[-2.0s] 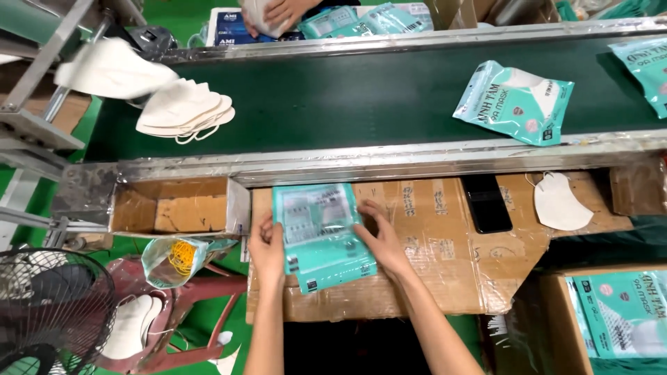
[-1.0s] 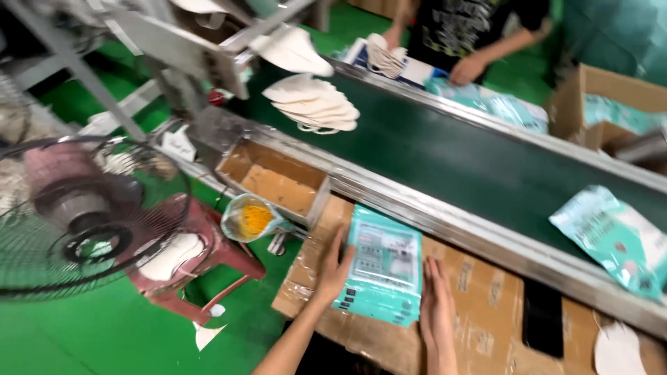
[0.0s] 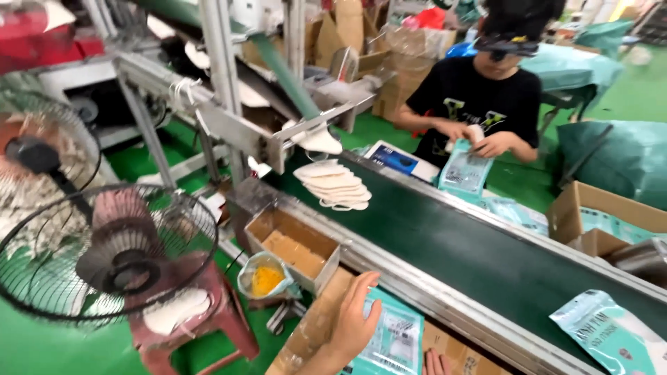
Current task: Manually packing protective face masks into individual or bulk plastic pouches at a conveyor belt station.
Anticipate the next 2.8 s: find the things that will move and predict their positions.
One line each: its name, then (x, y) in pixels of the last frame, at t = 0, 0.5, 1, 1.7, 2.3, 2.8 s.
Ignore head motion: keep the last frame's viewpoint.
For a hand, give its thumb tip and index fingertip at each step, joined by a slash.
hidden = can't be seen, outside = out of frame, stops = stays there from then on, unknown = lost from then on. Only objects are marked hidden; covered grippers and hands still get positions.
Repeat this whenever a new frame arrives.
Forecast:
bunch of white masks: (333, 184) (333, 184) (461, 285) outside outside outside
left hand: (377, 301)/(377, 274) (412, 270)/(406, 223) (456, 294)/(477, 291) outside/(500, 368) outside/(492, 366) outside/(486, 367)

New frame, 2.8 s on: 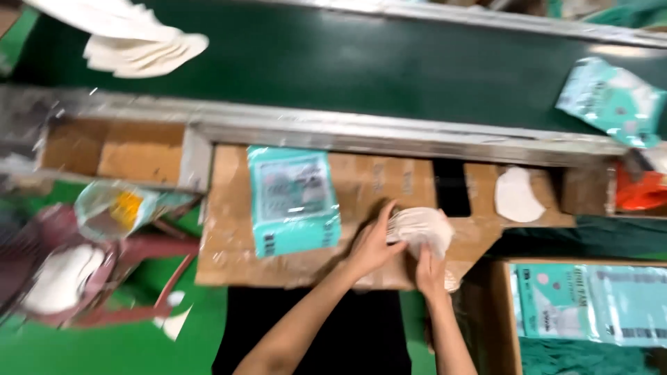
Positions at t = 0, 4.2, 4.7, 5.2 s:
teal plastic mask pouch: (294, 200) hidden hidden (346, 358)

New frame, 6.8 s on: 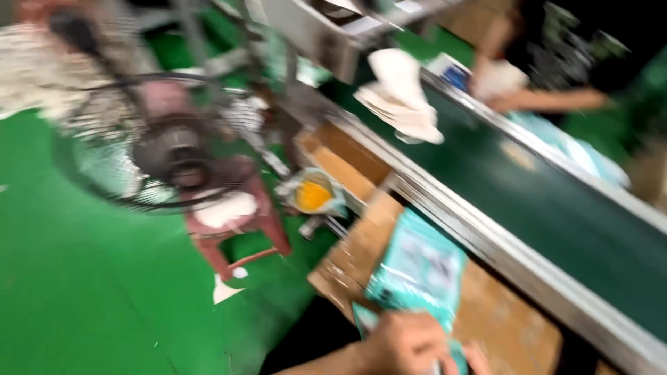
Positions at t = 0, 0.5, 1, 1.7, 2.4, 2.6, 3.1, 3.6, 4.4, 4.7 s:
teal plastic mask pouch: (412, 344) (455, 339) outside stops
teal plastic mask pouch: (420, 268) (420, 268) (425, 278) (421, 283) (421, 283) (421, 283) (421, 283) (424, 274) (489, 303) (437, 305)
stack of teal pouches: (419, 272) (419, 272) (416, 284) (401, 307) stops
bunch of white masks: hidden (452, 342) (619, 307) hidden hidden hidden hidden hidden hidden hidden
bunch of white masks: (401, 109) (401, 109) (401, 109) (464, 155) outside outside outside (447, 343) (469, 365) (451, 367)
left hand: (437, 353)/(431, 351) (416, 283)/(422, 277) (412, 248)/(401, 225) (478, 188)/(500, 159) outside/(530, 337) outside/(508, 341) outside/(492, 344) (395, 309)/(414, 306) (460, 371)/(461, 360) (438, 363)/(440, 340)
right hand: (437, 369)/(439, 366) (480, 364)/(486, 354) (464, 298)/(462, 286) (477, 324)/(465, 304) outside outside outside (469, 356)/(471, 345) (486, 359)/(500, 353) (473, 358)/(503, 355)

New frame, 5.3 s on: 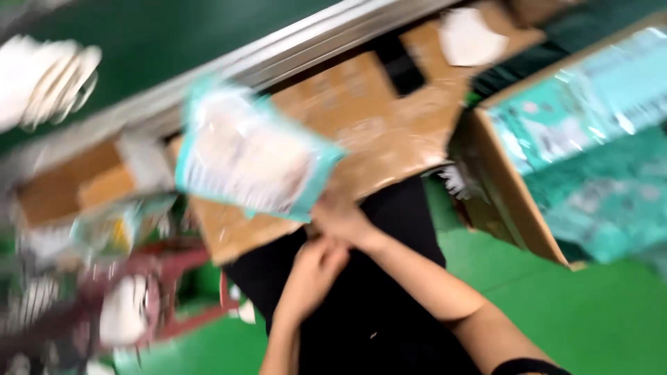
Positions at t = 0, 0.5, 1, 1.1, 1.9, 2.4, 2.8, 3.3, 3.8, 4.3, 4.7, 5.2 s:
teal plastic mask pouch: (255, 153) (348, 212) (363, 207) (372, 203) outside stops
teal plastic mask pouch: (259, 146) (259, 146) (259, 146) (259, 146) (259, 146) (259, 146) (259, 146) (259, 146) (259, 146) (243, 152) (246, 162) (277, 132)
bunch of white masks: (261, 156) (347, 212) (361, 219) (372, 211) hidden hidden hidden hidden hidden hidden hidden hidden
bunch of white masks: (44, 81) (44, 81) (44, 81) (44, 81) (182, 9) (388, 113) (389, 141) (383, 141) (387, 137) (369, 130) (308, 185) (314, 160)
right hand: (301, 200)/(298, 198) (359, 204)/(382, 175) (389, 170)/(392, 171) (391, 179)/(396, 174) (375, 31)/outside (387, 143)/(383, 109) (390, 161)/(432, 97) (391, 167)/(426, 99) (410, 164)/(418, 126) (401, 135)/(401, 126) (324, 169)/(321, 164) (344, 150)/(346, 145)

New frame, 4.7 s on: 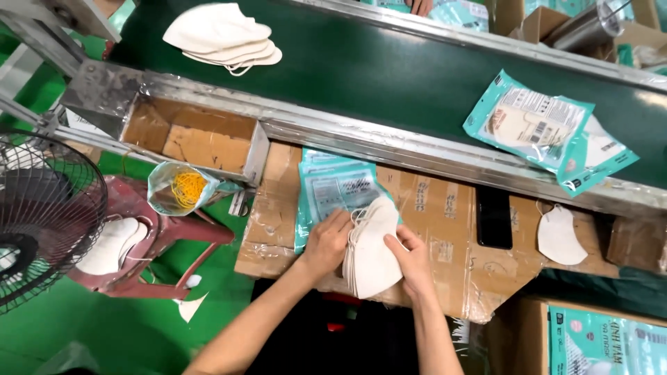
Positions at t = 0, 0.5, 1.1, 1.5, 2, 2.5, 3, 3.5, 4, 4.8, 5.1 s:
teal plastic mask pouch: (342, 203) (390, 197) (398, 208) (411, 263) (400, 289) (487, 178) (545, 145) stops
teal plastic mask pouch: hidden hidden (392, 217) (392, 217) (392, 217) (392, 217) (392, 217) (392, 217) (392, 217) (383, 226) (421, 255)
bunch of white masks: (372, 248) (400, 235) (403, 213) (425, 262) (402, 295) hidden hidden hidden hidden hidden hidden
bunch of white masks: (223, 37) (223, 37) (223, 37) (223, 37) (223, 37) (223, 37) (448, 172) (461, 274) (461, 274) (377, 258) (381, 256)
left hand: (349, 232)/(350, 226) (361, 231)/(337, 206) (421, 295)/(418, 264) (387, 261)/(388, 251) (379, 261)/(376, 254) (409, 165)/(383, 121) (441, 191)/(462, 178) (447, 301)/(445, 226) (444, 286)/(443, 237) (356, 245)/(362, 236) (367, 245)/(373, 233)
right hand: (385, 237)/(383, 230) (415, 234)/(418, 231) (420, 248)/(414, 244) (447, 272)/(473, 259) (440, 262)/(439, 258) (494, 183)/(506, 188) (490, 232)/(533, 207) (449, 288)/(498, 248) (442, 284)/(474, 256) (398, 257)/(405, 252) (398, 247)/(397, 240)

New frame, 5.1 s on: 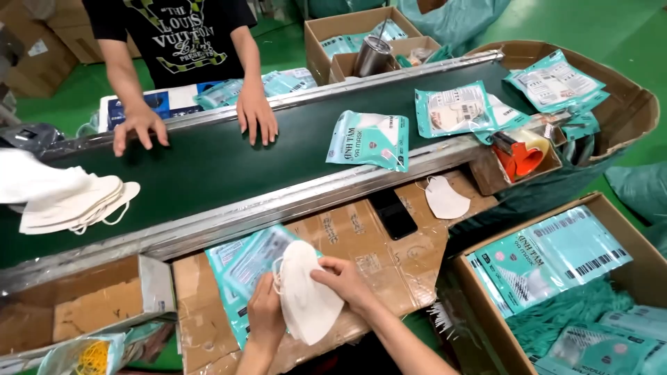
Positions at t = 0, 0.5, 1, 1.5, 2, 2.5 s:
teal plastic mask pouch: (261, 273) (276, 251) (309, 257) (307, 308) (338, 312) (321, 306)
bunch of white masks: (308, 292) (307, 290) (314, 256) (315, 300) (343, 321) hidden
left hand: (285, 290)/(283, 277) (282, 290)/(249, 273) (340, 302)/(327, 287) (310, 297)/(305, 284) (293, 316)/(300, 304) (298, 306)/(294, 303)
right hand: (312, 275)/(310, 270) (322, 278)/(320, 264) (338, 274)/(340, 258) (358, 283)/(366, 259) (368, 272)/(368, 265) (325, 303)/(330, 298)

